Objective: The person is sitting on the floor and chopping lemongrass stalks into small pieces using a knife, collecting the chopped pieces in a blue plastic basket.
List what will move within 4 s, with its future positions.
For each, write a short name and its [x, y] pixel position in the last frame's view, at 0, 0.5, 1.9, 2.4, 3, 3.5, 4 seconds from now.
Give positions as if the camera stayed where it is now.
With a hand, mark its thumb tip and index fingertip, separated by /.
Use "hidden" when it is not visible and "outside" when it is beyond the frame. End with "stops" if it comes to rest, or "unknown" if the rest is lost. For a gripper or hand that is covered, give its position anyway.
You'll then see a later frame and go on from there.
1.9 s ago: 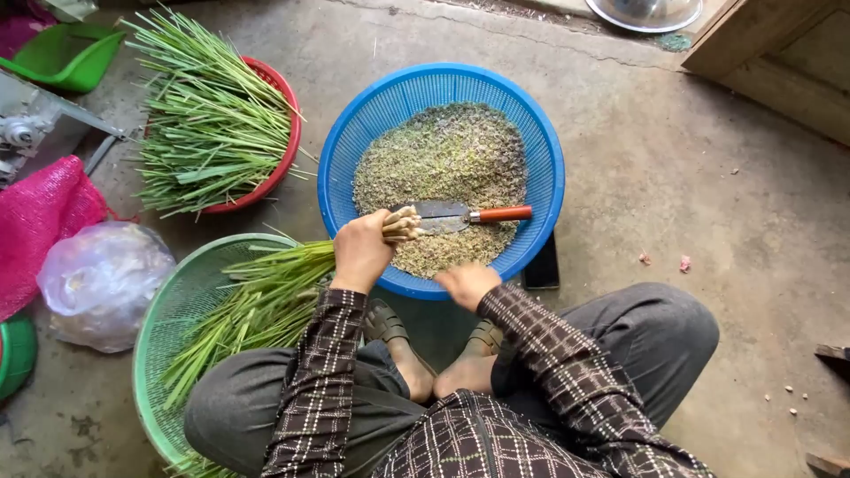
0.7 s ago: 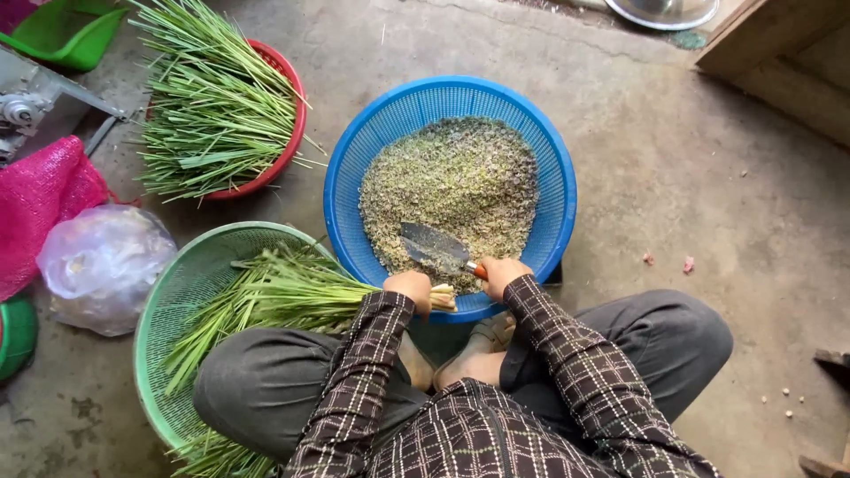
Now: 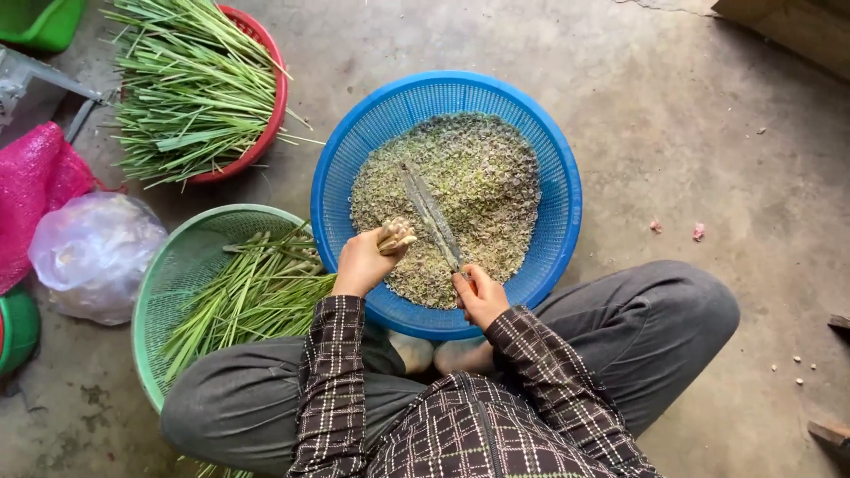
bunch of lemongrass stalks: [343, 272] [364, 270] [390, 277] [383, 280] [375, 276] [349, 273] [348, 271]
left hand: [407, 251]/[394, 244] [411, 249]/[409, 245] [444, 249]/[439, 242] [440, 249]/[440, 242] [429, 241]/[429, 236] [405, 238]/[402, 232] [393, 240]/[396, 235]
right hand: [455, 276]/[457, 276] [456, 274]/[451, 289] [471, 259]/[464, 277] [465, 267]/[458, 279] [461, 268]/[455, 280] [464, 277]/[459, 293] [454, 280]/[448, 289]

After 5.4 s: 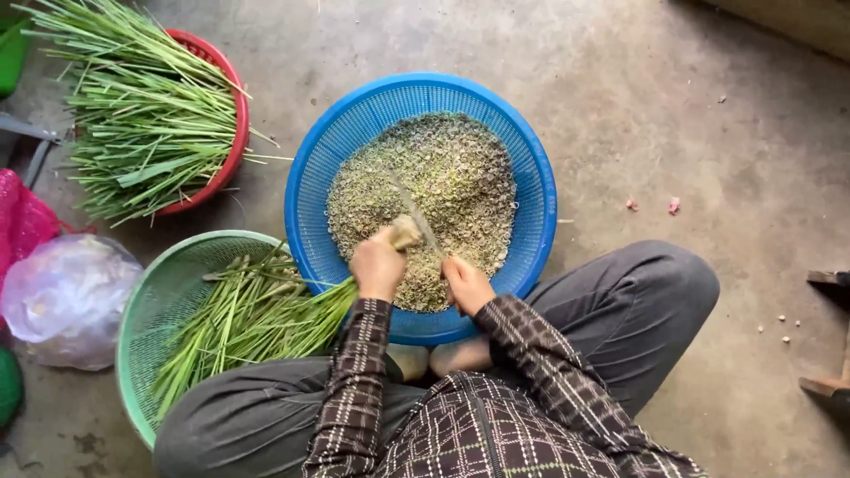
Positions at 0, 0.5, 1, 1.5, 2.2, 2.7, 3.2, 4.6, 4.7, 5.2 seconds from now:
knife with orange handle: [421, 223] [402, 224] [415, 221] [397, 236] [395, 225] [398, 230] [401, 223] [406, 237] [401, 233] [398, 227]
bunch of lemongrass stalks: [349, 288] [345, 299] [348, 292] [335, 291] [344, 292] [302, 277] [322, 280] [304, 277] [305, 278] [333, 291]
left hand: [399, 250]/[403, 233] [396, 267]/[395, 257] [395, 260]/[396, 246] [381, 245]/[379, 239] [390, 253]/[388, 248] [356, 232]/[350, 238] [374, 246]/[380, 249] [343, 230]/[350, 232] [341, 234]/[347, 235] [377, 258]/[382, 255]
right hand: [448, 260]/[441, 279] [430, 261]/[423, 275] [438, 257]/[432, 275] [427, 278]/[422, 291] [422, 270]/[416, 280] [428, 272]/[423, 286] [421, 259]/[423, 278] [435, 276]/[429, 284] [434, 278]/[427, 288] [419, 267]/[420, 279]

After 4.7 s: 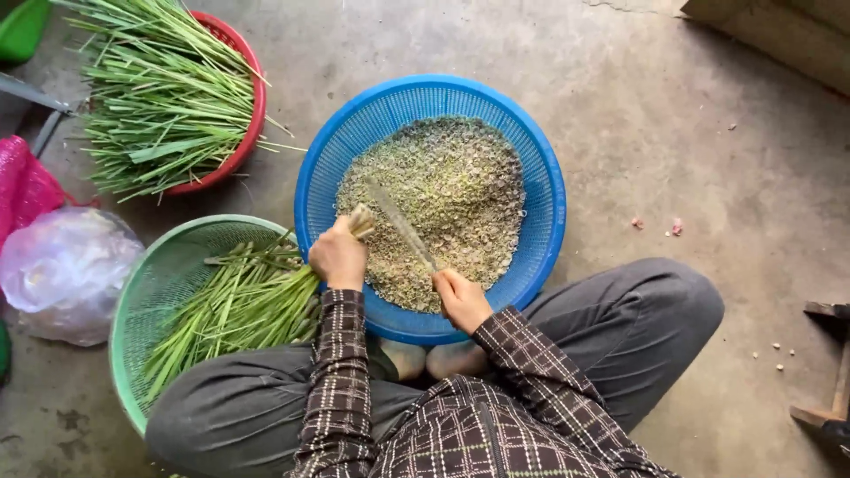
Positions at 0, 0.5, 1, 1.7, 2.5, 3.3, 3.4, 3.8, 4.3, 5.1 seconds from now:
knife with orange handle: [408, 232] [405, 226] [391, 246] [411, 237] [402, 223] [416, 203] [425, 200] [420, 192] [408, 235] [410, 231]
bunch of lemongrass stalks: [311, 274] [337, 287] [319, 282] [332, 290] [344, 296] [348, 311] [350, 307] [327, 288] [337, 291] [348, 295]
left hand: [348, 231]/[354, 232] [383, 256]/[387, 253] [360, 241]/[362, 233] [380, 245]/[380, 231] [391, 261]/[396, 247] [420, 299]/[405, 276] [411, 290]/[400, 269] [377, 254]/[379, 239] [385, 250]/[387, 240] [397, 259]/[400, 249]
right hand: [439, 279]/[432, 288] [424, 267]/[424, 279] [422, 288]/[420, 294] [433, 271]/[426, 287] [425, 262]/[424, 279] [402, 270]/[423, 253] [409, 264]/[431, 250] [436, 248]/[429, 251] [432, 270]/[423, 277] [432, 267]/[422, 276]

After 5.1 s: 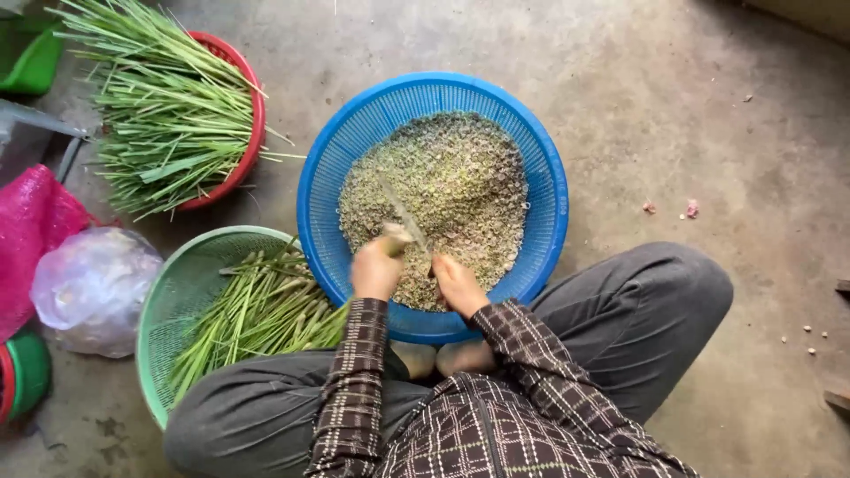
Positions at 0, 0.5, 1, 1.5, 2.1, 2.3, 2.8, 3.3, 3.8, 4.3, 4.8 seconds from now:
knife with orange handle: [412, 226] [397, 237] [415, 232] [417, 221] [416, 213] [402, 227] [434, 212] [412, 234] [412, 199] [402, 235] [404, 231]
bunch of lemongrass stalks: [353, 292] [335, 286] [351, 293] [357, 294] [363, 297] [335, 283] [65, 333] [140, 402] [140, 359] [216, 284] [342, 296]
left hand: [400, 254]/[403, 244] [376, 238]/[374, 231] [396, 243]/[398, 233] [401, 249]/[410, 237] [410, 256]/[415, 247] [374, 236]/[379, 223] [121, 240]/[79, 199] [139, 330]/[136, 334] [138, 282]/[102, 278] [275, 246]/[276, 223] [388, 263]/[388, 248]
right hand: [434, 261]/[427, 270] [429, 274]/[421, 278] [436, 262]/[428, 274] [437, 251]/[433, 268] [440, 246]/[429, 245] [430, 265]/[420, 268] [441, 247]/[441, 255] [445, 272]/[454, 258] [442, 239]/[434, 216] [426, 260]/[413, 243] [430, 265]/[421, 248]

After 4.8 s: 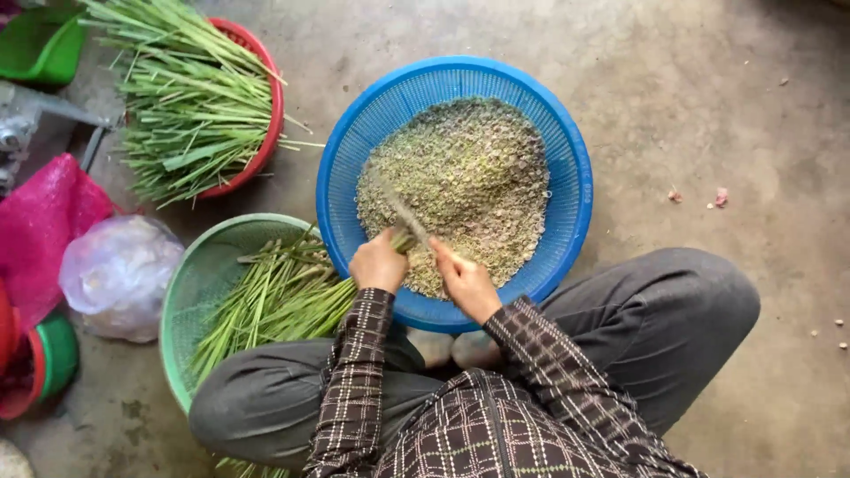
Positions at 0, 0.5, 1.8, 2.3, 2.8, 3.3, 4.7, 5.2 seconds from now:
bunch of lemongrass stalks: [349, 288] [352, 291] [360, 290] [348, 289] [343, 281] [329, 276] [358, 291] [353, 286]
left hand: [396, 255]/[396, 240] [395, 259]/[396, 243] [413, 258]/[413, 243] [395, 250]/[395, 240] [395, 250]/[392, 239] [379, 238]/[372, 234] [406, 263]/[402, 247] [402, 256]/[399, 245]
right hand: [438, 258]/[430, 240] [431, 254]/[424, 240] [429, 238]/[426, 235] [427, 253]/[420, 245] [433, 248]/[428, 240] [433, 266]/[427, 249] [426, 243]/[419, 236] [431, 246]/[423, 238]

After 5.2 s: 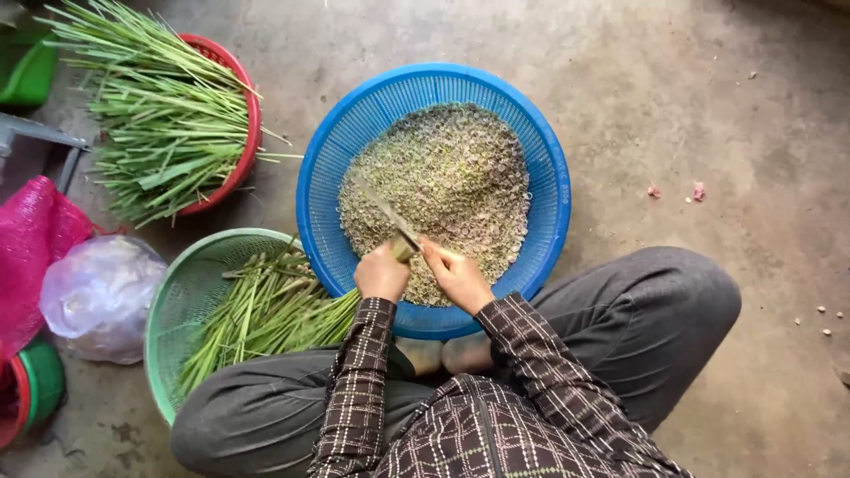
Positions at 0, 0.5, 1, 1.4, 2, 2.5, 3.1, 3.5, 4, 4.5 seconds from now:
knife with orange handle: [402, 228] [388, 234] [417, 223] [388, 237] [439, 194] [413, 204] [393, 226] [416, 224] [399, 219] [390, 236]
bunch of lemongrass stalks: [353, 295] [338, 284] [356, 287] [334, 281] [366, 311] [370, 309] [337, 285] [354, 287] [352, 289] [341, 286]
left hand: [400, 263]/[397, 252] [374, 241]/[377, 232] [403, 241]/[399, 232] [371, 239]/[373, 230] [431, 275]/[428, 262] [448, 305]/[445, 298] [388, 243]/[388, 231] [396, 242]/[398, 233] [398, 240]/[397, 237] [376, 238]/[374, 234]
right hand: [426, 251]/[418, 244] [424, 270]/[419, 247] [441, 247]/[431, 233] [425, 272]/[419, 255] [426, 248]/[451, 220] [424, 262]/[435, 223] [429, 265]/[423, 246] [443, 256]/[433, 235] [428, 255]/[421, 236] [426, 273]/[422, 249]

